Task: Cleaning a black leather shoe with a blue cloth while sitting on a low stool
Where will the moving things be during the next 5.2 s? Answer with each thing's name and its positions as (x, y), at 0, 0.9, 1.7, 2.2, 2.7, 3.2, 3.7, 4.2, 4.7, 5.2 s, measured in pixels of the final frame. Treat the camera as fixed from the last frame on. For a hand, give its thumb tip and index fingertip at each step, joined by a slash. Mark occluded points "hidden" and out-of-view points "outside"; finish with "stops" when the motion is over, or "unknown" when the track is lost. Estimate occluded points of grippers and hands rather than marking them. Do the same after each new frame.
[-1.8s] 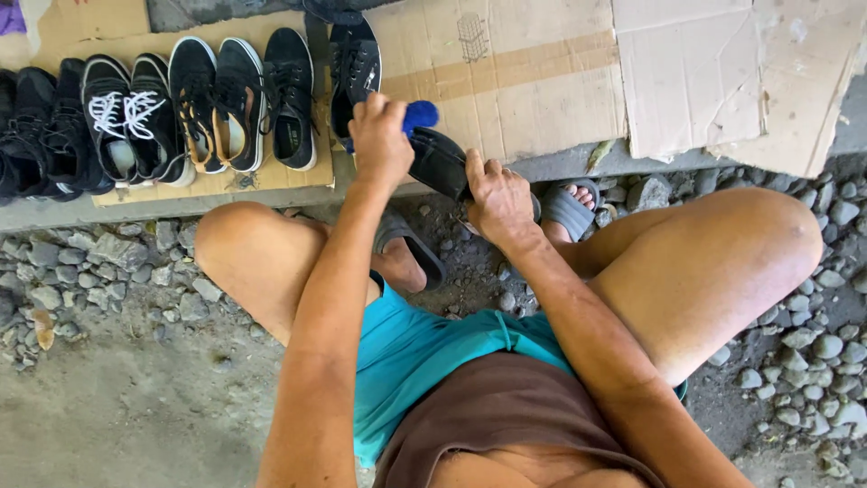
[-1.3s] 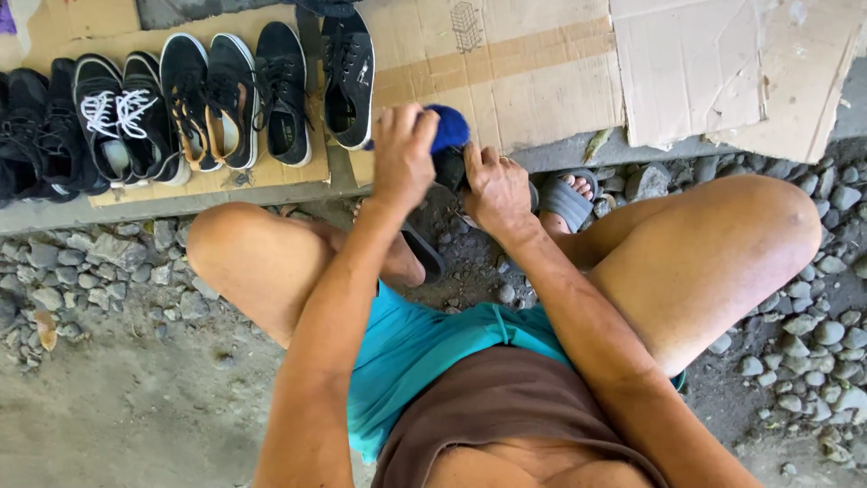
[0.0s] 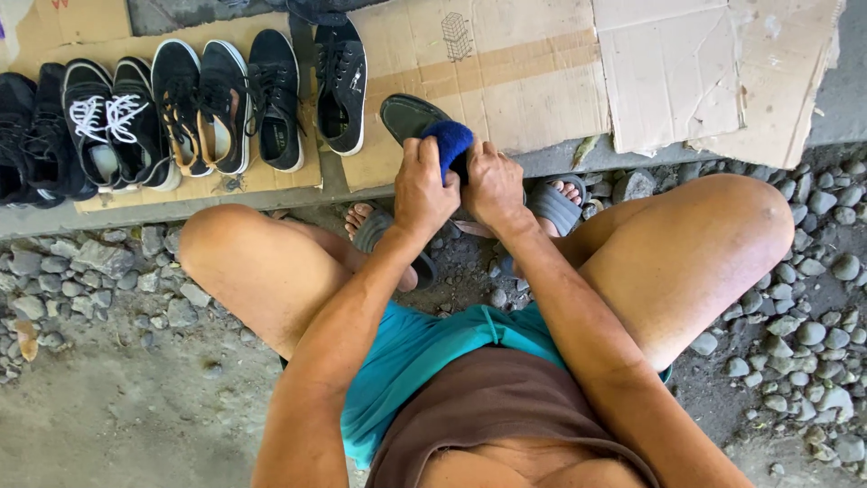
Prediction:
blue cloth: (448, 140) (398, 129) (413, 115) (497, 140) (430, 83) (451, 99) (361, 82) (407, 103) outside outside
black leather loafer: (423, 133) (435, 121) (446, 108) (440, 115) (456, 120) (452, 127) (444, 98) (432, 88) (419, 12) (444, 42)
left hand: (445, 174)/(437, 142) (408, 151)/(397, 125) (422, 137)/(419, 118) (481, 156)/(490, 133) (418, 110)/(412, 93) (434, 118)/(434, 92) (348, 72)/(353, 74) (440, 114)/(407, 100) outside outside
right hand: (470, 175)/(474, 144) (493, 107)/(494, 121) (494, 117)/(494, 123) (497, 122)/(502, 132) (485, 124)/(498, 126) (487, 129)/(492, 130) (512, 120)/(503, 119) (497, 121)/(483, 119) (473, 5)/(487, 53) (448, 86)/(453, 36)

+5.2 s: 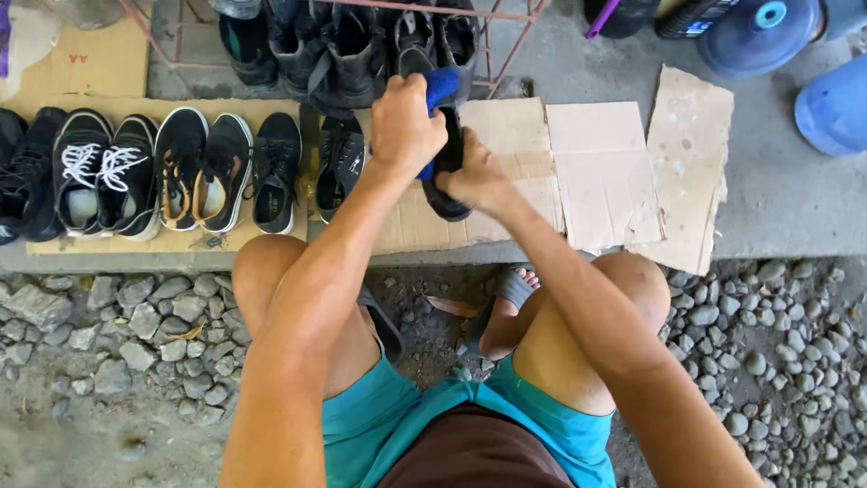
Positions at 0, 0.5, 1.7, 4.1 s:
blue cloth: (439, 88) (453, 83) (412, 42) (506, 141)
black leather loafer: (446, 149) (444, 129) (463, 143) (496, 109)
left hand: (432, 112)/(420, 99) (447, 105)/(432, 92) (403, 61)/(404, 39) (476, 153)/(494, 132)
right hand: (447, 182)/(452, 146) (452, 116)/(462, 127) (466, 156)/(469, 136) (517, 141)/(499, 143)

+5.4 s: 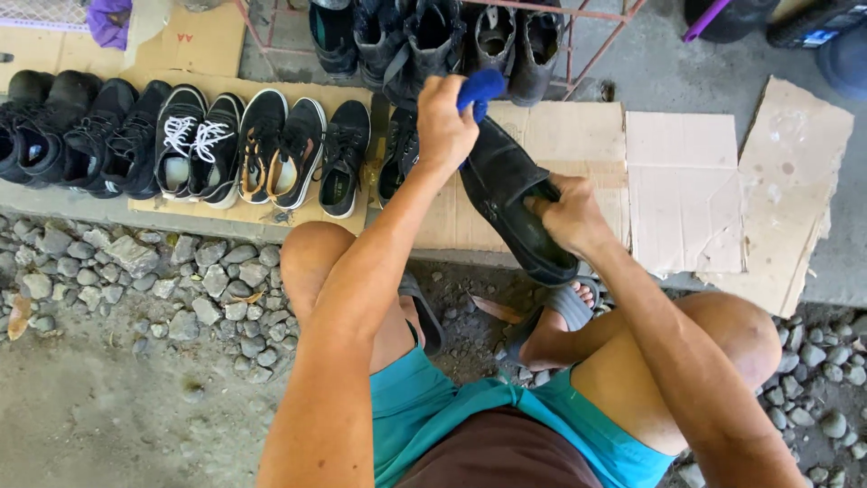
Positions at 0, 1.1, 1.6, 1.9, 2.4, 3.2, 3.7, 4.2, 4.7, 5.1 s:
blue cloth: (480, 91) (536, 127) (493, 81) (483, 95) (568, 158) (593, 181) (527, 82) (544, 135) (493, 86) (548, 150)
black leather loafer: (515, 197) (547, 176) (532, 170) (577, 118) (576, 109) (588, 117) (548, 171) (537, 180) (519, 177) (532, 176)
left hand: (465, 104)/(472, 82) (506, 141)/(524, 111) (473, 97)/(481, 81) (477, 94)/(476, 79) (538, 177)/(562, 143) (559, 178)/(582, 168) (496, 99)/(515, 66) (504, 139)/(532, 110) (468, 103)/(480, 77) (523, 154)/(539, 136)
right hand: (531, 201)/(527, 194) (579, 181)/(576, 159) (581, 183)/(560, 157) (581, 143)/(583, 136) (574, 143)/(574, 139) (586, 154)/(586, 148) (555, 183)/(555, 167) (553, 173)/(545, 151) (548, 186)/(548, 154) (548, 184)/(549, 186)

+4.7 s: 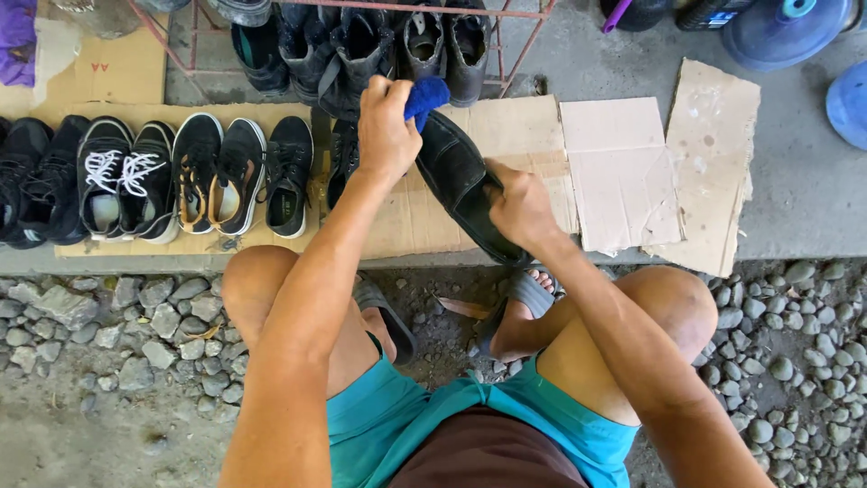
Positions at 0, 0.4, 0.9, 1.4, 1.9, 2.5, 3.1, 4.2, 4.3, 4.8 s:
blue cloth: (425, 98) (486, 155) (414, 116) (348, 136) (348, 227) (296, 176) (210, 126) (185, 124) (190, 123) (209, 117)
black leather loafer: (463, 183) (475, 181) (454, 177) (454, 167) (426, 172) (348, 158) (237, 139) (226, 106) (228, 102) (219, 83)
left hand: (403, 116)/(411, 90) (462, 161)/(475, 142) (397, 134)/(394, 121) (344, 148)/(343, 140) (334, 249)/(338, 237) (265, 170)/(271, 168) (182, 99)/(182, 117) (166, 137)/(161, 136) (184, 176)/(179, 174) (175, 115)/(170, 112)
right hand: (491, 188)/(488, 158) (491, 187)/(492, 188) (497, 195)/(483, 161) (471, 181)/(464, 172) (444, 170)/(446, 167) (367, 152)/(379, 151) (271, 130)/(280, 136) (245, 92)/(270, 77) (246, 75)/(252, 74) (212, 56)/(220, 49)

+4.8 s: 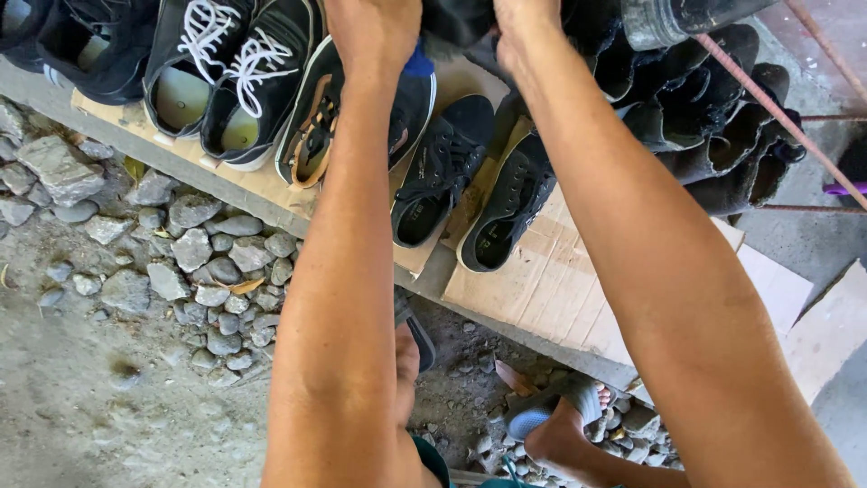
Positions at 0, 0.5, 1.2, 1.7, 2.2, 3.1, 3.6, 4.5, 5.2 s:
blue cloth: (417, 64) (425, 62) (430, 63) (441, 67) (460, 65) (489, 79) (490, 161) (555, 298) (600, 369)
black leather loafer: (458, 19) hidden hidden hidden hidden outside stops
black leather loafer: hidden hidden (506, 29) (506, 31) (506, 36) (591, 93) (614, 170) (699, 366) (714, 415)
left hand: (374, 32)/(368, 20) (392, 16)/(391, 11) (426, 6)/(422, 9) (407, 45)/(401, 43) (447, 16)/(440, 15) (535, 49)/(486, 72) (508, 151)/(495, 153) (571, 315)/(555, 303) (604, 380)/(604, 369)

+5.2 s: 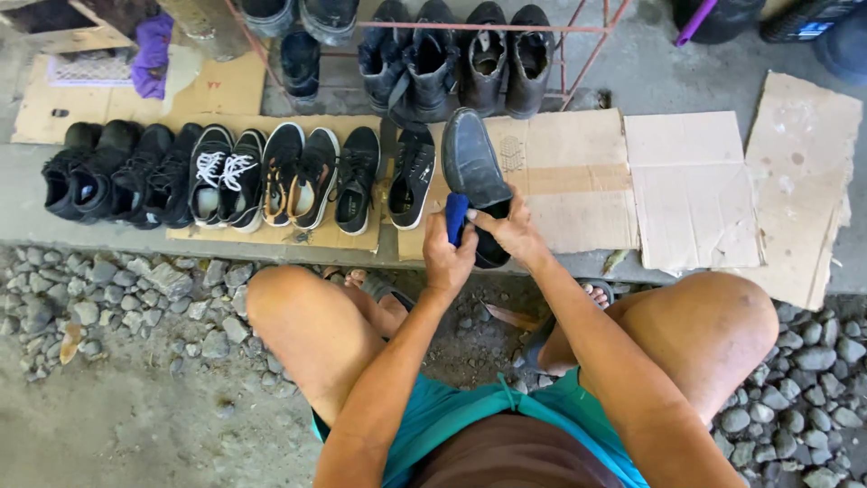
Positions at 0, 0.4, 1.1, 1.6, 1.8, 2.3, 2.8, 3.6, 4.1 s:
blue cloth: (457, 217) (460, 215) (465, 198) (441, 173) (424, 141) (471, 215) (394, 143) (453, 228) (463, 185)
black leather loafer: (475, 179) (484, 183) (477, 203) (461, 229) (460, 222) (470, 239) (480, 238) (499, 242) (497, 242)
left hand: (468, 225)/(457, 215) (472, 224)/(459, 210) (459, 211)/(466, 191) (421, 187)/(433, 165) (414, 164)/(416, 137) (459, 217)/(468, 206) (390, 139)/(371, 124) (423, 227)/(431, 206) (437, 210)/(448, 195)
right hand: (468, 209)/(493, 183) (470, 203)/(498, 186) (501, 209)/(490, 189) (486, 226)/(473, 212) (492, 225)/(477, 212) (496, 232)/(481, 206) (509, 233)/(497, 217) (525, 238)/(513, 233) (518, 235)/(505, 228)

